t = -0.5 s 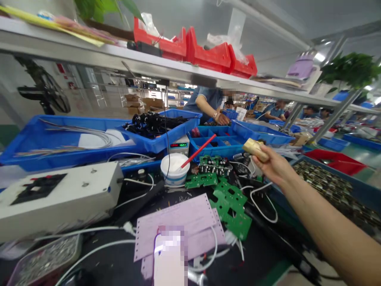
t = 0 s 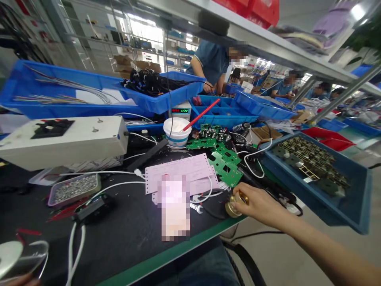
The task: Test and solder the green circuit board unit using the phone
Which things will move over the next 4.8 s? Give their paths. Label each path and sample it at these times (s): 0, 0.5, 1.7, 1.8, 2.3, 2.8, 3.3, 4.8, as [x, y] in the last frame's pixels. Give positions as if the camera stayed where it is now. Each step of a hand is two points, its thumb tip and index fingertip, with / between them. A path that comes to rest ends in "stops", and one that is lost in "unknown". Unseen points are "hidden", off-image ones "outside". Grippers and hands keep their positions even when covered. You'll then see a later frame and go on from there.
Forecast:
brass valve body: [236, 203] [235, 195] [239, 194] stops
right hand: [237, 203]/[237, 199] [228, 197]/[235, 188] [233, 232]/[227, 220] [214, 240]/[206, 227] [195, 243]/[187, 227] [202, 237]/[193, 225] [204, 233]/[194, 221] [194, 210]/[190, 198]

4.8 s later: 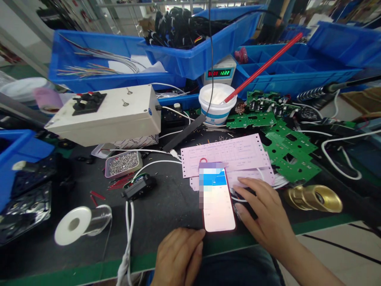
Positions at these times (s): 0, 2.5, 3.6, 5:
brass valve body: [313, 198] [289, 238] [160, 277] [172, 231]
left hand: [196, 245]/[205, 237] [221, 274]/[226, 264] [151, 272]/[154, 245] [163, 250]/[154, 215]
right hand: [241, 207]/[235, 191] [336, 259]/[281, 199] [219, 246]/[226, 222] [176, 266]/[178, 218]

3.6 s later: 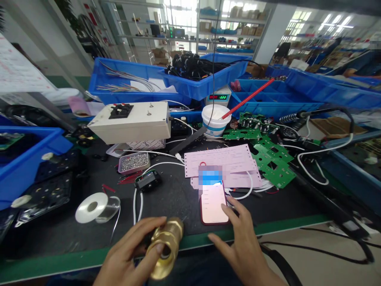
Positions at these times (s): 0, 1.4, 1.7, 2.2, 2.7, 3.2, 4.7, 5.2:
brass valve body: [166, 248] [175, 217] [176, 218] [182, 220] [181, 224] [181, 224] [180, 217] [176, 226]
green circuit board unit with black base and white cable: [148, 181] [148, 181] [148, 181] [149, 183] [149, 184] [149, 183] [136, 243] outside
left hand: [161, 238]/[162, 223] [169, 228]/[164, 199] [142, 197]/[133, 178] [138, 197]/[136, 181] [139, 192]/[138, 178] [143, 193]/[137, 177] outside outside
right hand: [214, 233]/[221, 208] [176, 250]/[181, 208] [169, 232]/[173, 213] [175, 230]/[175, 213] [175, 236]/[175, 218] [175, 234]/[174, 216] [172, 232]/[180, 201] outside

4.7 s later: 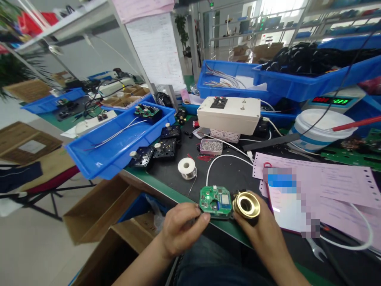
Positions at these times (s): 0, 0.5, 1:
green circuit board unit with black base and white cable: [215, 202] outside outside
left hand: [200, 217]/[209, 219] outside outside
right hand: [237, 213]/[247, 193] outside/[246, 280] outside

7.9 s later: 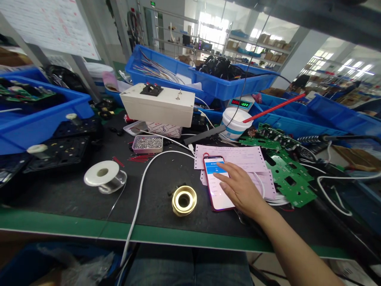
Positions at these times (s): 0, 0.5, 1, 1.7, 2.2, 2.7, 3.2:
green circuit board unit with black base and white cable: hidden [103, 276] outside outside outside outside outside
right hand: [221, 186]/[214, 176] [228, 189]/[218, 175] [218, 266]/[207, 230] outside outside outside outside

